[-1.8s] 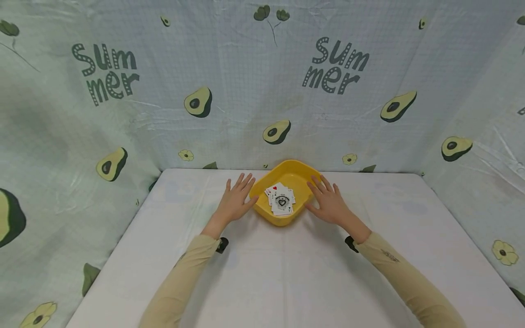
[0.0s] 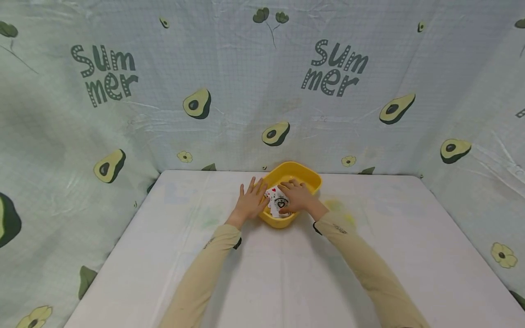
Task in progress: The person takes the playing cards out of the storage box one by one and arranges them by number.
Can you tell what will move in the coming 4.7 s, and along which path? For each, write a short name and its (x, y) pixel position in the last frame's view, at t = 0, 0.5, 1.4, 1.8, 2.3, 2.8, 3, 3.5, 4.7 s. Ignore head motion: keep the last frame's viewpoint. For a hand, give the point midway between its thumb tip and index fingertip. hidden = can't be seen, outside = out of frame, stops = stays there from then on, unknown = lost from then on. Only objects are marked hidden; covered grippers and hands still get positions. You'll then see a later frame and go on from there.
ace of spades playing card: (281, 204) (281, 204) (281, 204) (281, 202) (281, 203) (281, 203) (281, 204) (282, 201) (286, 191)
right hand: (275, 199) (275, 202) (276, 204) (276, 201) (275, 202) (276, 204) (277, 204) (278, 202) (283, 191)

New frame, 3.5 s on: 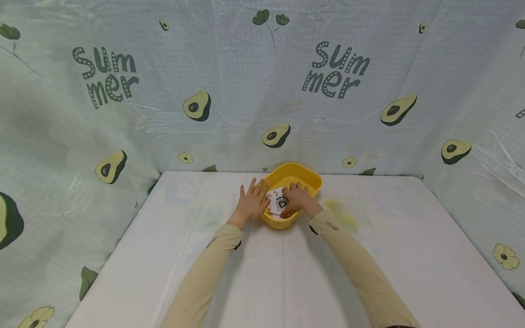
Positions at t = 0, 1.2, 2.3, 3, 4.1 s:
ace of spades playing card: (282, 203) (286, 193) (303, 192) (320, 194) (338, 201)
right hand: (278, 203) (283, 193) (302, 193) (320, 195) (337, 202)

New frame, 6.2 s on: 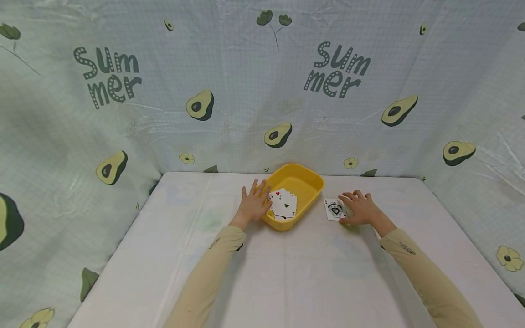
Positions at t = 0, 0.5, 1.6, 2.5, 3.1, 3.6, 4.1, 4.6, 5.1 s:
right hand: (335, 209) (334, 206) (301, 198) (284, 199) stops

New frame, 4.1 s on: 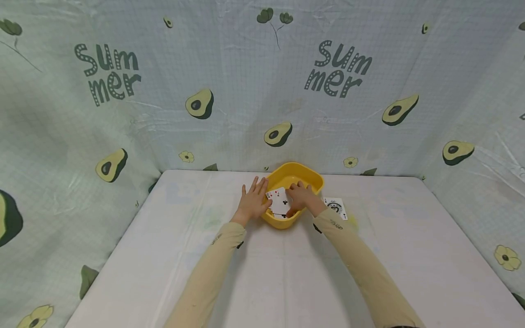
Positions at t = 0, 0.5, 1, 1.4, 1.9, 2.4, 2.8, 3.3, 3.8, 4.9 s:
ace of clubs playing card: (285, 202) (284, 202) (285, 200) (286, 197) (289, 194) (294, 192) (300, 189) (310, 192) (322, 200) (349, 210)
right hand: (282, 203) (281, 203) (282, 200) (284, 198) (288, 194) (294, 193) (300, 191) (311, 193) (322, 201) (350, 213)

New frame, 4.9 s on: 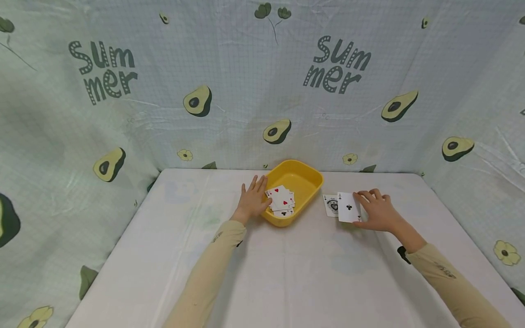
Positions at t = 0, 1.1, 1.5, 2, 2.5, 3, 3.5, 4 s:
ace of clubs playing card: (349, 207) (365, 208) (363, 207) stops
right hand: (350, 209) (365, 210) (363, 208) (362, 207) (361, 208) (363, 207) (362, 207) (343, 201)

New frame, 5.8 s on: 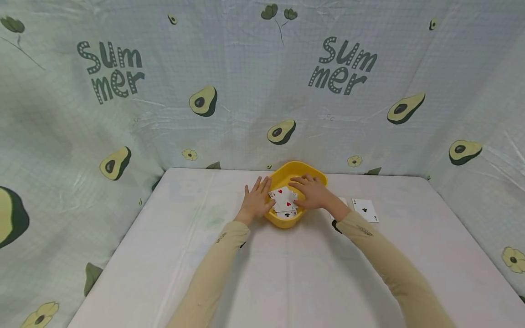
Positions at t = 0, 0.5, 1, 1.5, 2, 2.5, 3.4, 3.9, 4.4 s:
two of hearts playing card: (285, 199) (285, 199) (285, 199) (287, 201) (287, 201) (290, 200) (292, 194) (291, 188) (291, 183)
right hand: (287, 193) (283, 196) (281, 200) (284, 205) (283, 203) (284, 202) (285, 195) (285, 188) (286, 183)

